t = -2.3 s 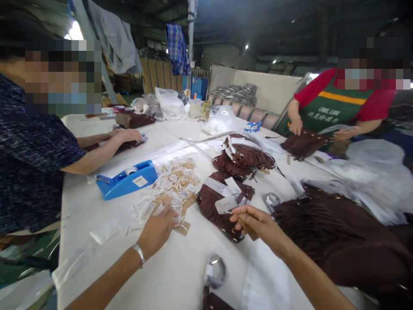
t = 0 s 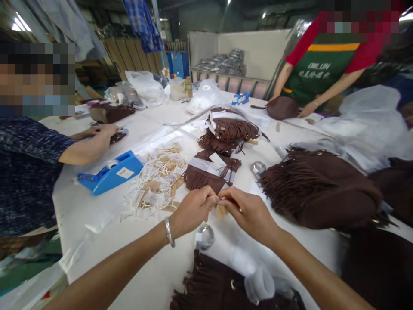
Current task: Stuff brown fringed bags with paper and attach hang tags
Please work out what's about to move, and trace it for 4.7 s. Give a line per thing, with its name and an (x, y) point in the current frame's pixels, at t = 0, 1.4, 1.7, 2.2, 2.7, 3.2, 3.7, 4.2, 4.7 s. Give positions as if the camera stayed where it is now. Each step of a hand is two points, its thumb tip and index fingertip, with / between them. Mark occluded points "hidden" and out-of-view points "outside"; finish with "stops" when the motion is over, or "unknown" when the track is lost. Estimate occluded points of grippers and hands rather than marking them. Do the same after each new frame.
brown hang tag with white string: (221, 210) (214, 228) (210, 220) (207, 218) (206, 217) (206, 221) stops
coiled strap in white wrapping: (205, 236) (205, 236) (205, 236) (205, 236) (199, 236) (192, 230) (190, 230) stops
left hand: (218, 198)/(214, 208) (203, 262)/(208, 255) (191, 275)/(199, 259) (188, 259)/(180, 276) (204, 256)/(199, 248) (196, 244)/(194, 245) (194, 243)/(193, 244) stops
right hand: (222, 204)/(219, 201) (214, 236)/(211, 240) (213, 242)/(211, 246) (213, 239)/(211, 245) (209, 238)/(206, 243) (210, 243)/(210, 248) (205, 246)/(205, 250) (203, 246)/(202, 249) (200, 245)/(196, 252)

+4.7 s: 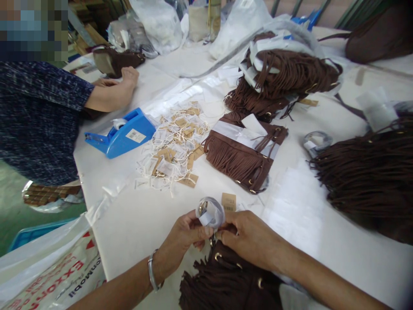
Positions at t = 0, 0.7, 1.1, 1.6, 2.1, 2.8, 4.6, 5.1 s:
brown hang tag with white string: (228, 203) (228, 203) (227, 201) (226, 198) (210, 220) (214, 218) hidden (212, 222)
coiled strap in white wrapping: (210, 213) (212, 212) (222, 214) (195, 211) stops
left hand: (215, 230)/(212, 225) (208, 242)/(207, 237) (203, 241)/(211, 232) (191, 227)/(195, 212) (203, 228)/(202, 219) (204, 231)/(212, 233) unknown
right hand: (224, 233)/(218, 238) (222, 234)/(218, 242) (216, 223)/(216, 201) (225, 207)/(222, 196) (210, 220)/(210, 225) (217, 214)/(212, 212) unknown

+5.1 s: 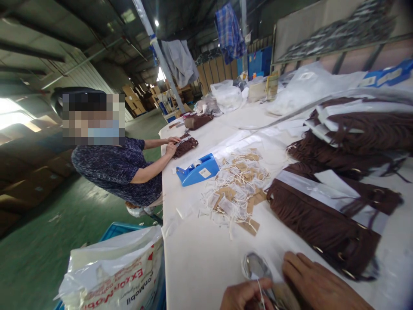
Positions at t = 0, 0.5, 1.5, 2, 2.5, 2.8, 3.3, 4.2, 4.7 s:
brown hang tag with white string: (283, 294) outside (305, 308) (287, 295) (271, 284) (277, 289) (277, 287) (278, 288) (256, 287)
right hand: (313, 295)/(281, 273) outside outside unknown

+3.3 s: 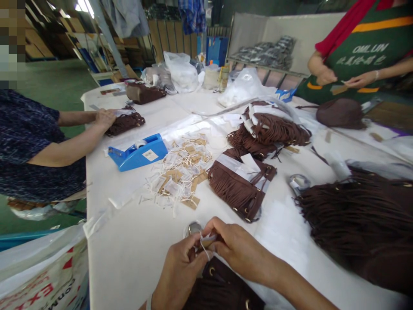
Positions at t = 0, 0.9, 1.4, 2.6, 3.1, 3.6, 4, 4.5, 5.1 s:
brown hang tag with white string: (208, 242) (208, 243) (193, 248) (177, 254) stops
brown fringed bag: (223, 289) (223, 289) (223, 289) (223, 289) (241, 298) (248, 292) (255, 293) (262, 301) outside
coiled strap in white wrapping: (193, 232) (193, 232) (193, 232) (194, 232) (222, 237) (232, 249) (237, 252) (244, 247) (248, 263)
left hand: (209, 251)/(211, 236) (208, 249)/(211, 229) (195, 250)/(195, 254) (198, 268)/(209, 260) (215, 251)/(211, 251) (224, 255)/(223, 259) (225, 255)/(224, 259) (224, 256)/(223, 255) (239, 287)/(243, 296)
right hand: (218, 245)/(208, 237) (217, 246)/(214, 248) (220, 253)/(220, 250) (195, 235)/(192, 219) (234, 235)/(221, 224) (220, 249)/(222, 244) (228, 251)/(227, 243) (237, 245)/(238, 244) (255, 267)/(244, 252)

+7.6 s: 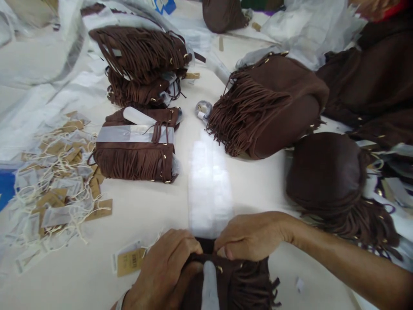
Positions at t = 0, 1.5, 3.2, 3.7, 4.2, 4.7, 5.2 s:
brown fringed bag: (223, 282) outside outside outside outside outside outside
left hand: (197, 258)/(200, 259) outside outside outside unknown
right hand: (228, 258)/(222, 270) outside outside outside outside outside outside

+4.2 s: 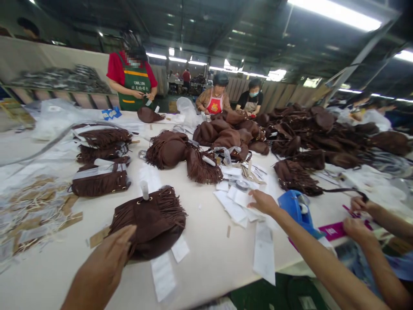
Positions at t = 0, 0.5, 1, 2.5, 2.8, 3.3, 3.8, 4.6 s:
brown fringed bag: (150, 224) (145, 227) (148, 224) (137, 221) (138, 222) (148, 223) stops
folded white stuffing paper: (248, 202) (245, 200) (129, 299) (76, 298) (76, 298) (152, 267) (159, 279) (170, 266)
right hand: (251, 205)/(250, 196) (258, 201)/(258, 199) (155, 272)/(158, 272) (128, 240)/(124, 243) (132, 246)/(124, 239) (172, 269)/(165, 248) (168, 268)/(168, 254) (187, 225)/(183, 223)

